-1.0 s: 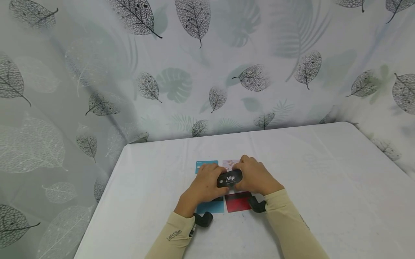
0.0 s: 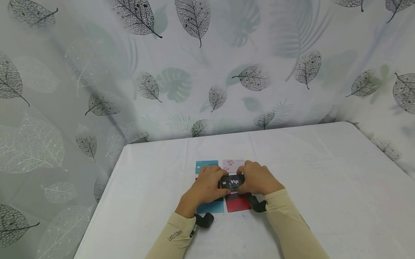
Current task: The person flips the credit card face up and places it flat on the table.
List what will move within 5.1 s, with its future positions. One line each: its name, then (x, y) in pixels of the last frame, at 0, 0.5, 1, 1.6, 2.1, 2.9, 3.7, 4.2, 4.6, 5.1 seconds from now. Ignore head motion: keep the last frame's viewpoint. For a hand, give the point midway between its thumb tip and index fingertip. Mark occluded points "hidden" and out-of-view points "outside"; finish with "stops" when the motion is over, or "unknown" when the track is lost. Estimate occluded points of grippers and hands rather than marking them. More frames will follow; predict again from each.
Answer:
black VIP card: (232, 182) (233, 183) (235, 185) (241, 183) stops
left hand: (231, 183) (231, 184) (230, 182) (216, 197) (214, 204) (213, 205) (212, 205) (212, 203) stops
right hand: (241, 184) (242, 186) (240, 183) (236, 183) (232, 186) (222, 200) (221, 203) (216, 203) stops

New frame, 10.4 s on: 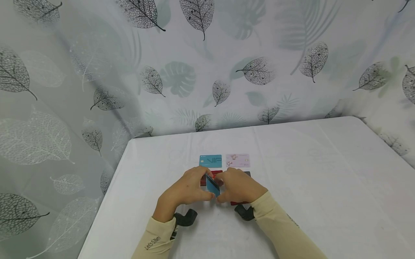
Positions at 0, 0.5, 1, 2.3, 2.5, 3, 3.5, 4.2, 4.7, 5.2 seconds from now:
right hand: (219, 195) (218, 192) (218, 192) (215, 182) (216, 182) (218, 181) (219, 182) (219, 186) (220, 188) (220, 190)

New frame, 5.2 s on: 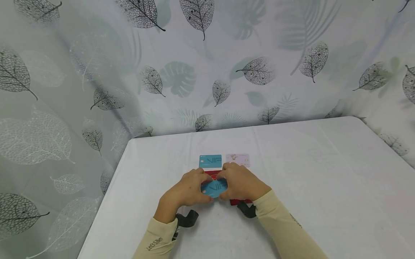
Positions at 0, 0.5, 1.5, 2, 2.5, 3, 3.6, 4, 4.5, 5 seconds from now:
blue VIP card: (214, 189) (214, 190) (215, 193) (216, 195) (217, 197) (231, 196) stops
left hand: (214, 192) (215, 193) (215, 196) (215, 198) (215, 200) (228, 197) (235, 196) stops
right hand: (220, 190) (221, 192) (222, 196) (224, 198) (224, 196) (232, 191) (239, 189) (241, 190) (246, 192) (248, 184)

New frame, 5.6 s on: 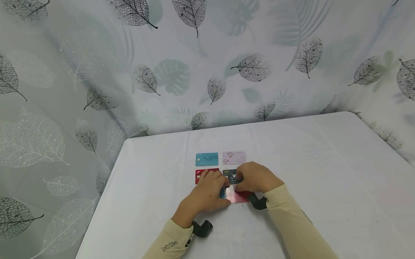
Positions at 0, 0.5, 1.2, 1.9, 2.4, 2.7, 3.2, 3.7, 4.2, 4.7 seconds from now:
red VIP card: (237, 195) (237, 196) (232, 189) (230, 184) (228, 183) (228, 182) (229, 180) stops
left hand: (231, 195) (230, 195) (227, 191) (229, 188) (227, 185) (226, 183) (226, 181) (226, 180) stops
right hand: (241, 186) (243, 192) (238, 191) (236, 186) (236, 184) (235, 183) stops

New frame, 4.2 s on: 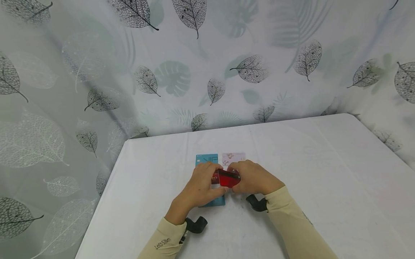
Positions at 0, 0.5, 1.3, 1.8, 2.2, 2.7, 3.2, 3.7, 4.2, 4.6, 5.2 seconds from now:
right hand: (233, 183) (232, 183) (231, 184) (230, 184) (228, 184) (227, 182) (226, 182) (227, 179) (227, 173) (228, 172) (230, 173)

